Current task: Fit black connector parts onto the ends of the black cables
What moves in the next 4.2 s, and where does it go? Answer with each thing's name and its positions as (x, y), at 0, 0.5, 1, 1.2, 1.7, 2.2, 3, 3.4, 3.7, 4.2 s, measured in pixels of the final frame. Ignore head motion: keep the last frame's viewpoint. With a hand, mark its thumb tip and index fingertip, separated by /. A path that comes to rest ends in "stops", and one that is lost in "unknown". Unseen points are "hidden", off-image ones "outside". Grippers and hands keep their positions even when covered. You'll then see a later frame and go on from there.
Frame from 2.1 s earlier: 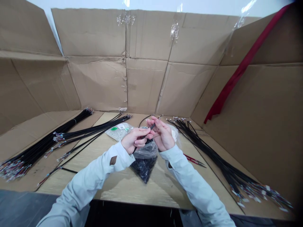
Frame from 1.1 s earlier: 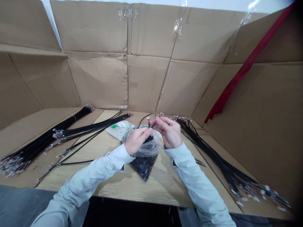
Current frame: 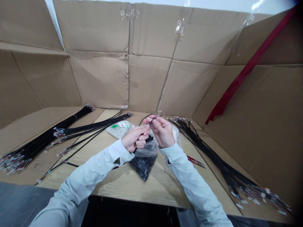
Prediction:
black cable with wire ends: (131, 155) (120, 152) (122, 155) (122, 156) (125, 154) (117, 151) (106, 169) (106, 168) (106, 163) (109, 160)
small clear parts bag with green label: (119, 130) (119, 130) (119, 130) (119, 130) (119, 130) (119, 130) (124, 127) (123, 125) (122, 124) (126, 122)
left hand: (151, 125)/(144, 134) (152, 131)/(148, 137) (155, 129)/(148, 137) (155, 129)/(148, 137) (151, 124)/(151, 128) (128, 106)/(128, 111) (120, 135)/(119, 125) (119, 125)/(119, 122) (120, 118)/(114, 115) (125, 115)/(117, 114)
right hand: (153, 121)/(151, 117) (154, 120)/(154, 118) (154, 122)/(150, 120) (153, 122)/(150, 119) (148, 123)/(145, 121) (143, 129)/(142, 132) (124, 149)/(125, 151) stops

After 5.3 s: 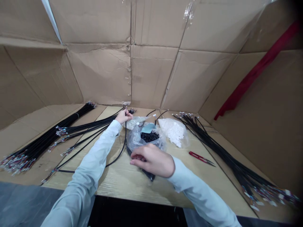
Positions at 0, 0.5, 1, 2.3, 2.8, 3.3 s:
black cable with wire ends: (117, 158) (118, 161) (116, 162) (112, 169) stops
small clear parts bag with green label: (136, 122) (136, 121) (131, 120) (128, 116) (129, 115) (127, 118)
left hand: (134, 120)/(127, 113) (134, 121)/(130, 117) (128, 117)/(123, 114) (121, 112)/(118, 117) (121, 111)/(123, 117) (120, 112)/(120, 116)
right hand: (131, 161)/(131, 160) (131, 164)/(131, 162) (130, 159)/(130, 160) (118, 127)/(118, 122) unknown

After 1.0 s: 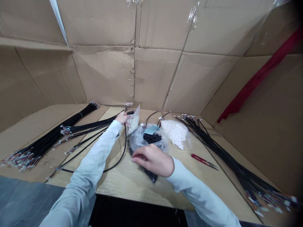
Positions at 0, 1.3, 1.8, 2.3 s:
black cable with wire ends: (118, 162) (114, 169) stops
left hand: (131, 118)/(126, 115) (124, 113)/(120, 118) stops
right hand: (133, 160)/(132, 160) (121, 128)/(121, 122) unknown

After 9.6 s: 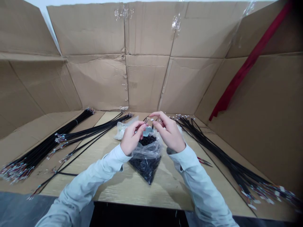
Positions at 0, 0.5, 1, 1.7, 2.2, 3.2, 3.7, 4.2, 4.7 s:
left hand: (146, 125)/(148, 126) (146, 124)/(144, 121) (145, 123)/(144, 119) (145, 124)/(140, 119) (145, 124)/(144, 121) (147, 124)/(145, 124) (145, 123)/(143, 123) (149, 127)/(147, 129) (149, 129)/(148, 131)
right hand: (154, 122)/(149, 118) (153, 123)/(147, 117) (152, 123)/(147, 114) (152, 123)/(145, 114) (150, 125)/(142, 116) (149, 124)/(147, 123) (148, 128)/(148, 129) (170, 122)/(164, 118) (153, 130)/(154, 128)

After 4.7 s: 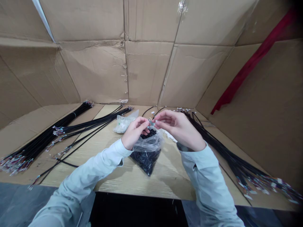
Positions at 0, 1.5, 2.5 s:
left hand: (150, 122)/(148, 123) (144, 117)/(144, 120) (144, 117)/(143, 120)
right hand: (154, 123)/(155, 121) (147, 116)/(146, 114) (157, 110)/(156, 108)

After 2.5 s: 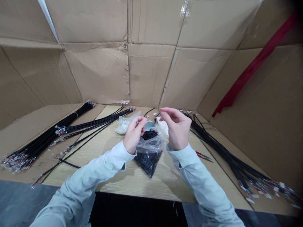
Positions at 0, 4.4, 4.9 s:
right hand: (160, 112)/(159, 110) (147, 121)/(147, 119) (149, 121)/(146, 121)

